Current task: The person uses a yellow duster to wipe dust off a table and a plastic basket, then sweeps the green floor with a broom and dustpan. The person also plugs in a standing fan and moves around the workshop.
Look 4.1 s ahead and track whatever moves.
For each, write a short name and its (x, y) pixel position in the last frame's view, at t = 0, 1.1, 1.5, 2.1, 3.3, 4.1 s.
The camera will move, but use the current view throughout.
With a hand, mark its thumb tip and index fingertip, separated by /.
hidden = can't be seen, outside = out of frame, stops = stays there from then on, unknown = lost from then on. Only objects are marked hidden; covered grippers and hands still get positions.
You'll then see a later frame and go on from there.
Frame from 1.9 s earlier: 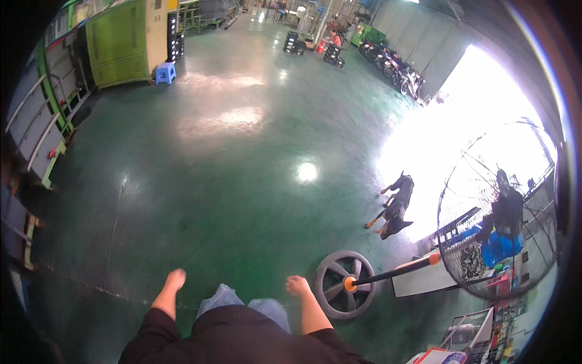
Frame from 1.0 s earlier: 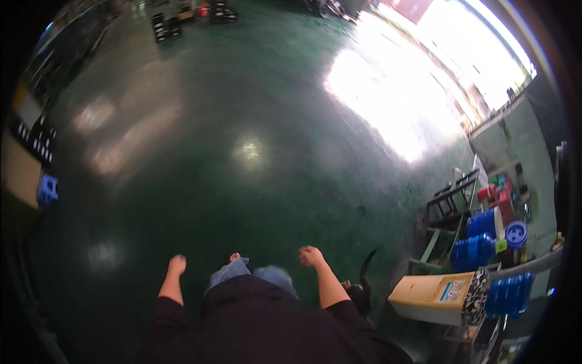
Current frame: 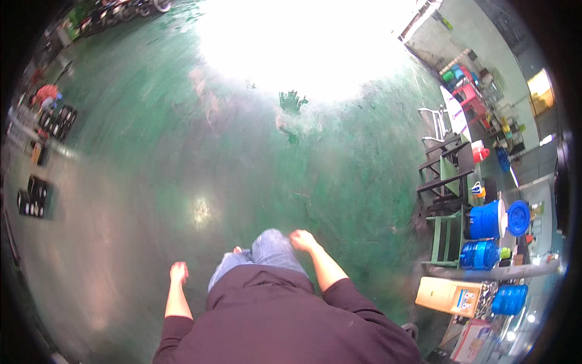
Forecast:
left hand: (183, 264)/(187, 267) (183, 28)/(185, 31) (194, 26)/(193, 28) outside outside outside
right hand: (295, 241)/(295, 241) (259, 53)/(260, 55) (238, 7)/(239, 9) (241, 4)/(241, 4) outside outside

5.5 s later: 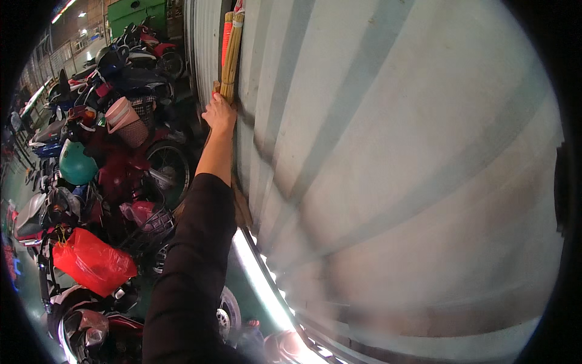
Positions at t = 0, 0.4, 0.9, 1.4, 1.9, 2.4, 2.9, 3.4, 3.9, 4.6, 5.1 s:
straw broom: (224, 123) (203, 122) outside outside outside outside outside outside outside outside outside
long-handled pinkish-grey dustpan: (280, 348) (280, 348) (280, 348) (280, 348) (274, 347) (277, 349) (269, 349) (260, 359) outside outside outside
left hand: (234, 105)/(218, 99) (207, 25)/(183, 29) unknown
right hand: (301, 319)/(301, 318) (307, 320)/(309, 317) outside outside outside outside outside outside outside unknown

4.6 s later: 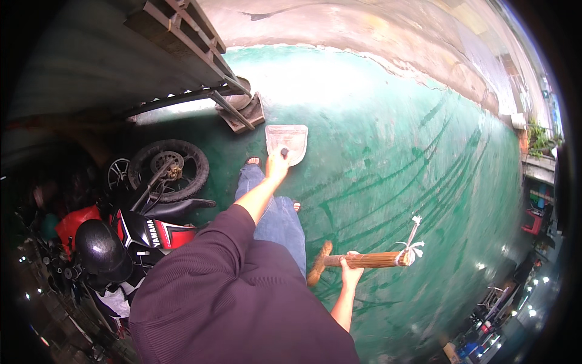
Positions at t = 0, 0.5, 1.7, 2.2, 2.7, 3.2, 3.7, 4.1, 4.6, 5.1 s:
straw broom: (346, 261) (324, 174) (307, 168) (307, 169) (313, 175) (314, 174) (319, 178) (332, 197) (309, 212) (295, 232)
long-handled pinkish-grey dustpan: (286, 144) (277, 142) (280, 143) (283, 144) (286, 145) (285, 146) (288, 148) (282, 147) (255, 99) (318, 117)
nested stack of dark dustpans: (240, 107) (240, 107) (231, 105) (235, 108) (215, 113) (195, 108) (204, 111) (211, 107) hidden hidden
left hand: (291, 153)/(286, 151) (237, 139)/(242, 135) (224, 103)/(224, 93) (243, 103)/(238, 98) (199, 104)/(198, 99) (177, 116)/(174, 109) (163, 120)/(154, 118) (255, 170)/(258, 146) (267, 80)/(264, 81) (345, 104)/(341, 104)
right hand: (347, 266)/(356, 260) (323, 181)/(331, 168) (310, 176)/(322, 167) (309, 177)/(320, 168) (308, 173)/(320, 166) (315, 183)/(327, 174) (314, 177)/(329, 172) (323, 187)/(337, 191) (310, 206)/(317, 214) (294, 243)/(300, 237)

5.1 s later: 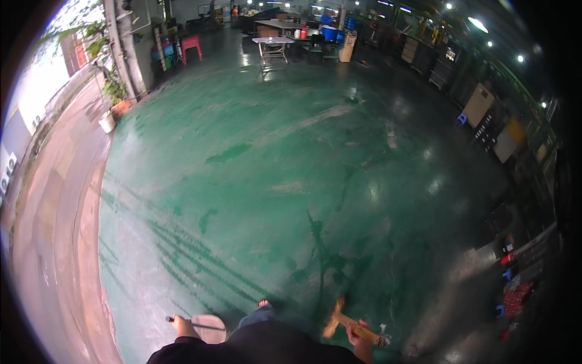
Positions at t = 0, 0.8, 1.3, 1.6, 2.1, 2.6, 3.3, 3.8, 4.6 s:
straw broom: (350, 325) (407, 115) (381, 110) (386, 86) (399, 96) (403, 75) (407, 70) (405, 65) (394, 54)
long-handled pinkish-grey dustpan: (207, 329) (297, 129) (337, 118) (348, 105) (356, 85) (371, 71) (390, 63) (390, 58) (385, 54)
left hand: (174, 314)/(176, 317) (283, 123)/(283, 127) (317, 104)/(316, 108) (333, 92)/(334, 97) (345, 73)/(346, 77) (364, 64)/(365, 66) (381, 55)/(381, 56) (387, 54)/(386, 55) (380, 50)/(380, 51)
right hand: (364, 317)/(354, 318) (409, 156)/(412, 156) (395, 129)/(398, 131) (398, 98)/(399, 100) (401, 97)/(402, 98) (407, 80)/(408, 81) (409, 71)/(409, 72) (409, 67)/(409, 67) (400, 57)/(400, 58)

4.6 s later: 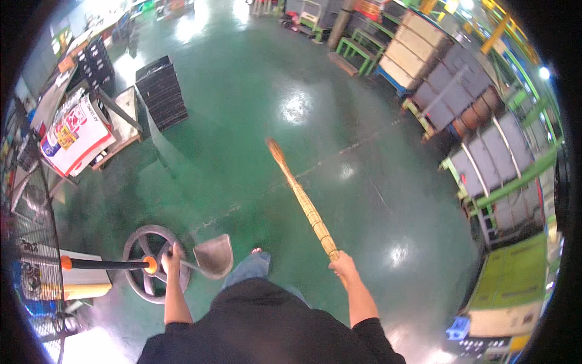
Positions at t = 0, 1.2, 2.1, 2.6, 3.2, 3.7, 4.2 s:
straw broom: (306, 205) (271, 55) (245, 15) (238, 3) outside outside outside
long-handled pinkish-grey dustpan: (213, 257) (226, 45) (217, 15) (219, 3) (224, 1) outside outside
left hand: (174, 243)/(176, 254) (213, 39)/(213, 42) (208, 12)/(208, 14) (209, 1)/(209, 2) outside outside outside
right hand: (331, 268)/(337, 262) (286, 62)/(288, 64) (253, 16)/(255, 17) (245, 3)/(245, 4) outside outside outside

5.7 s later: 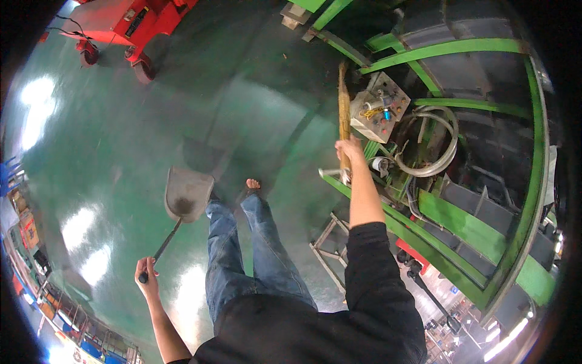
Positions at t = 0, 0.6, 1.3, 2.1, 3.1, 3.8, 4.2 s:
straw broom: (345, 123) (230, 122) (57, 153) (23, 130) hidden (29, 126) (32, 157)
long-handled pinkish-grey dustpan: (188, 195) (132, 206) (39, 224) (13, 183) hidden hidden hidden
left hand: (148, 260)/(149, 260) (90, 266)/(92, 262) (34, 256)/(37, 254) unknown
right hand: (337, 151)/(342, 141) (246, 175)/(254, 151) (66, 178)/(69, 167) (20, 156)/(26, 138) unknown

